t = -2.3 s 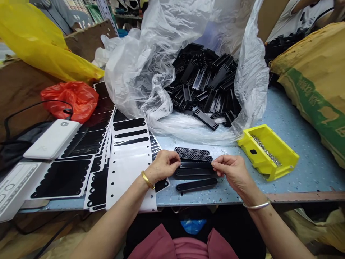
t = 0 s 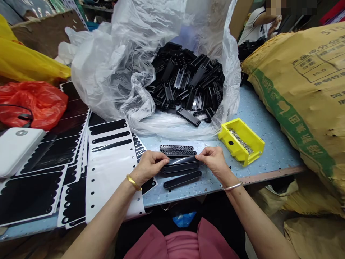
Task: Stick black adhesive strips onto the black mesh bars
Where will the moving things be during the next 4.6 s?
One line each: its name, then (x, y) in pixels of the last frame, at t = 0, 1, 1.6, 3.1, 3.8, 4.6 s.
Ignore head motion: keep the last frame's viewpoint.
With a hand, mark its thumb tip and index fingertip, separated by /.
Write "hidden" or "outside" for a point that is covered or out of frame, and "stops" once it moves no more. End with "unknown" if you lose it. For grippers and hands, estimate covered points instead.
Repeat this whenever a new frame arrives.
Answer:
white sticker backing sheet: (113, 168) (113, 168) (113, 168) (107, 191) (106, 194) (110, 204)
black adhesive strip: (112, 145) (112, 145) (112, 145) (112, 145) (108, 166) (86, 164)
black adhesive strip: (111, 137) (111, 137) (111, 137) (111, 137) (110, 157) hidden
left hand: (168, 160)/(170, 163) (169, 160)/(170, 164) (168, 160)/(169, 164) (106, 148)/(94, 138) (86, 143)/(94, 139) (81, 166)/(85, 167)
right hand: (196, 155)/(200, 159) (195, 154)/(201, 156) (195, 152)/(200, 160) (189, 153)/(188, 150) (119, 151)/(121, 144) (102, 151)/(110, 155)

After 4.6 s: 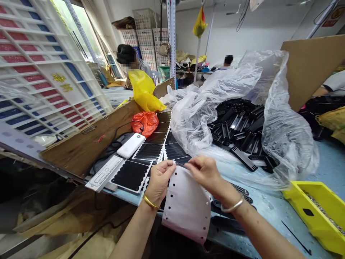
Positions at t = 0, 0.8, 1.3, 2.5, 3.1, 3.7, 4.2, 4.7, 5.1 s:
white sticker backing sheet: (186, 201) (154, 174) hidden (175, 155) stops
black adhesive strip: (184, 166) (234, 158) (260, 187) (260, 182) (239, 183) (235, 183) stops
left hand: (179, 166)/(178, 168) (146, 129)/(145, 128) unknown
right hand: (187, 161)/(189, 166) (248, 157)/(241, 156) (273, 194)/(267, 187) (273, 192)/(275, 198) (255, 190)/(259, 197) (246, 188)/(249, 195) stops

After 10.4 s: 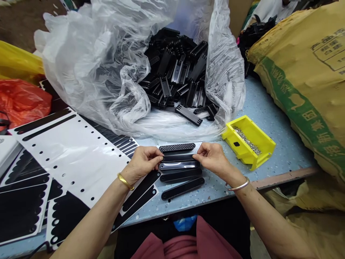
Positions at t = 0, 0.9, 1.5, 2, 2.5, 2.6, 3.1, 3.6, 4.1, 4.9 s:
white sticker backing sheet: (74, 155) (74, 155) (74, 155) (74, 155) (74, 155) (74, 155) (74, 155) (74, 155) (74, 155) (106, 168)
black adhesive strip: (178, 158) (178, 158) (179, 157) (179, 157) (181, 157) (181, 157) (177, 159) (181, 161) (178, 160) (179, 167)
left hand: (165, 159)/(164, 160) (166, 158)/(164, 160) (167, 158)/(164, 160) (167, 158)/(164, 160) (167, 158)/(165, 159) (165, 157)/(165, 159) (204, 182)/(203, 162) (161, 168)/(164, 159) (164, 155)/(160, 162) (52, 146)/(30, 138)
right hand: (195, 155)/(198, 158) (196, 154)/(201, 161) (196, 153)/(201, 159) (194, 153)/(197, 151) (201, 146)/(200, 152) (200, 148)/(200, 153) (198, 151)/(198, 158) (198, 152)/(201, 161) (192, 152)/(199, 163) (139, 218)/(126, 212)

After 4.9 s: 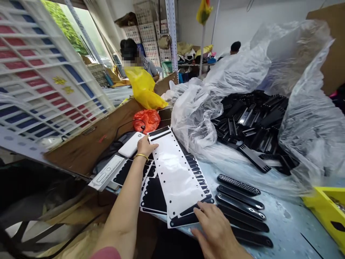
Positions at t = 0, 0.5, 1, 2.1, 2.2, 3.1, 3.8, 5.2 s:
white sticker backing sheet: (175, 170) (178, 174) (176, 174) (181, 187) (181, 188) (181, 243) (189, 232) (190, 169)
black adhesive strip: (161, 136) (165, 136) (166, 137) (162, 150) (162, 149) (178, 187) (200, 187) (240, 181)
left hand: (159, 144)/(153, 137) (158, 140)/(157, 140) (158, 149)/(155, 146) (172, 181)/(171, 178) (178, 179)/(176, 178) (174, 191)/(179, 195) (183, 189)/(184, 193) (224, 181)/(227, 177)
right hand: (197, 225)/(191, 211) (197, 229)/(190, 230) (187, 171)/(189, 168) (180, 179)/(187, 174) (179, 180)/(186, 175) (181, 195)/(179, 182) (207, 184)/(207, 189) (263, 186)/(263, 186)

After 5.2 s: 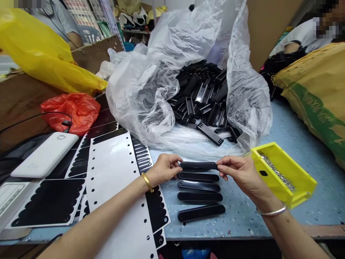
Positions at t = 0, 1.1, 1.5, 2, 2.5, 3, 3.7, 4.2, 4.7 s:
right hand: (216, 167)/(217, 166) (211, 163)/(212, 164) stops

